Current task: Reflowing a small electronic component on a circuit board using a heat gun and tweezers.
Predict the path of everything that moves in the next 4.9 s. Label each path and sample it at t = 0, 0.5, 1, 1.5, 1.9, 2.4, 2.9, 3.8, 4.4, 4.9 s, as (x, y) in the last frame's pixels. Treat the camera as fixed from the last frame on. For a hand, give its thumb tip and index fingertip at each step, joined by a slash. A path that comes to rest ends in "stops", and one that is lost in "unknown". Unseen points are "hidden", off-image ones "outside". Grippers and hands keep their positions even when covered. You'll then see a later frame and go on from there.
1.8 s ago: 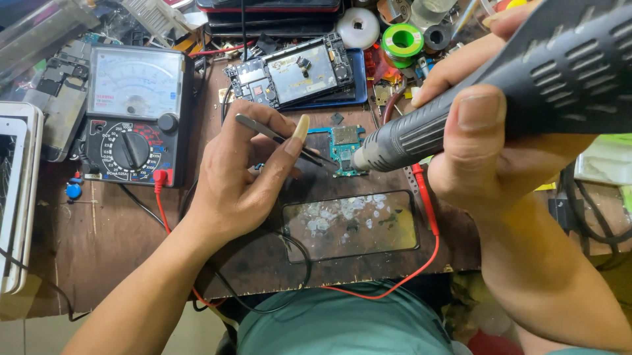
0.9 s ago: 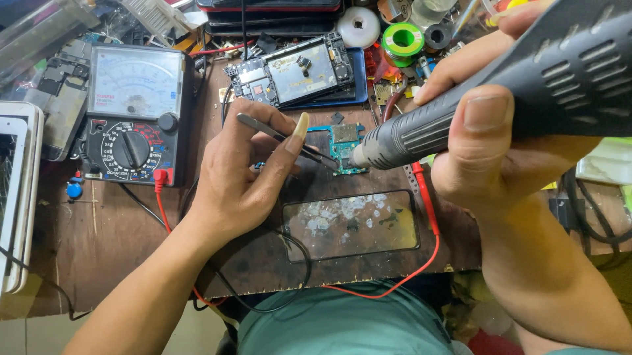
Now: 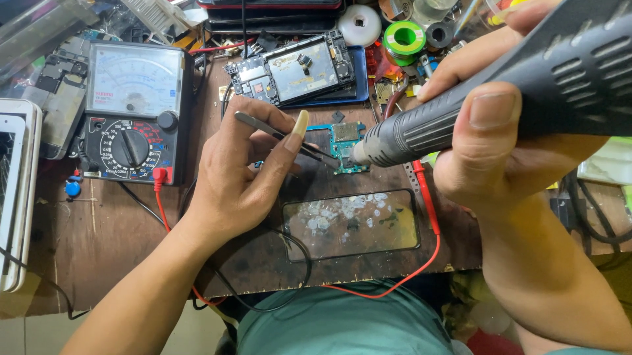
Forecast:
metal tweezers: (280, 137) (281, 138) (269, 133) (251, 126) (252, 126) (276, 140) (285, 142) stops
left hand: (300, 140)/(282, 128) (294, 138)/(279, 131) (280, 131)/(269, 129) (266, 121)/(255, 118) (268, 119)/(258, 115) (293, 141)/(279, 135) (302, 146)/(289, 142) stops
right hand: (477, 86)/(469, 92) (478, 87)/(516, 45) (477, 88)/(453, 117) (483, 81)/(468, 98) (477, 89)/(482, 75) (481, 78)/(478, 80) (478, 82)/(461, 92) (474, 86)/(469, 67) (479, 78)/(498, 46) (475, 73)/(469, 90)

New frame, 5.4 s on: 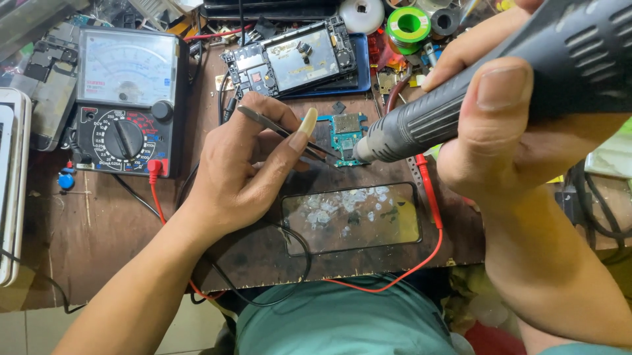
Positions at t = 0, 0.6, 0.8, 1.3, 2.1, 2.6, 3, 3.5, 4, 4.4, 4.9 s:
black heat gun: (544, 57) (539, 61) (546, 54) (529, 64) (538, 58) (542, 59) (542, 57) (529, 66) (539, 55) (537, 70) (543, 66)
right hand: (489, 57)/(498, 40) (479, 66)/(485, 48) (489, 51)/(465, 97) (475, 68)/(490, 47) (484, 65)/(488, 47) (488, 62)/(482, 57) (484, 56)/(484, 52) (471, 73)/(475, 59) (487, 58)/(491, 41) (479, 73)/(516, 26) (481, 68)/(472, 69)

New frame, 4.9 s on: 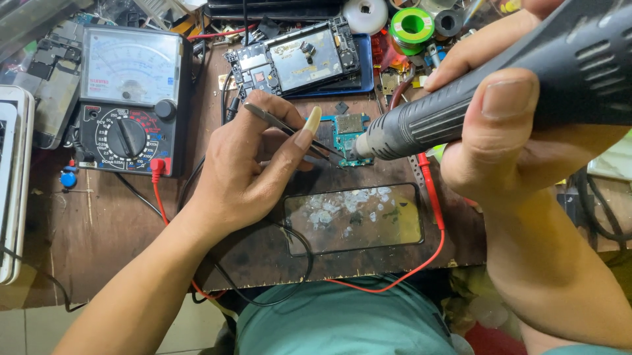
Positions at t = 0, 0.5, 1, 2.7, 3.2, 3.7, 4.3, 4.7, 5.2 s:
black heat gun: (549, 67) (547, 68) (549, 56) (552, 57) (557, 56) (556, 54) (548, 61) (554, 57) (561, 57)
right hand: (488, 68)/(477, 70) (483, 68)/(494, 46) (494, 59)/(470, 98) (495, 61)/(493, 60) (497, 58)/(478, 87) stops

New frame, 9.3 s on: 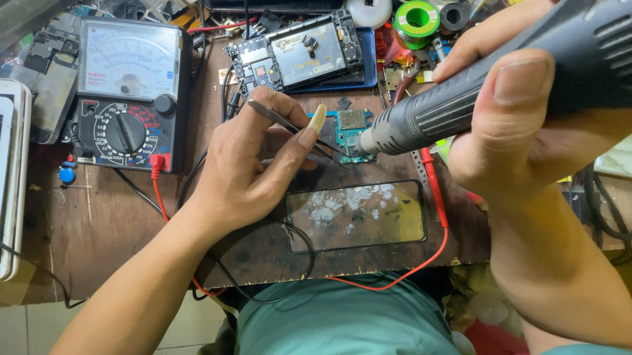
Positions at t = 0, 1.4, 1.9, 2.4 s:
black heat gun: (565, 50) (567, 48) (596, 55) (600, 59)
metal tweezers: (293, 129) (294, 129) (246, 109) (245, 104)
left hand: (310, 136)/(295, 129) (311, 135)/(296, 128) (256, 102)/(245, 100) (254, 94)/(243, 90)
right hand: (501, 60)/(476, 72) (502, 59)/(473, 67) (532, 75)/(460, 95) (543, 51)/(623, 7)

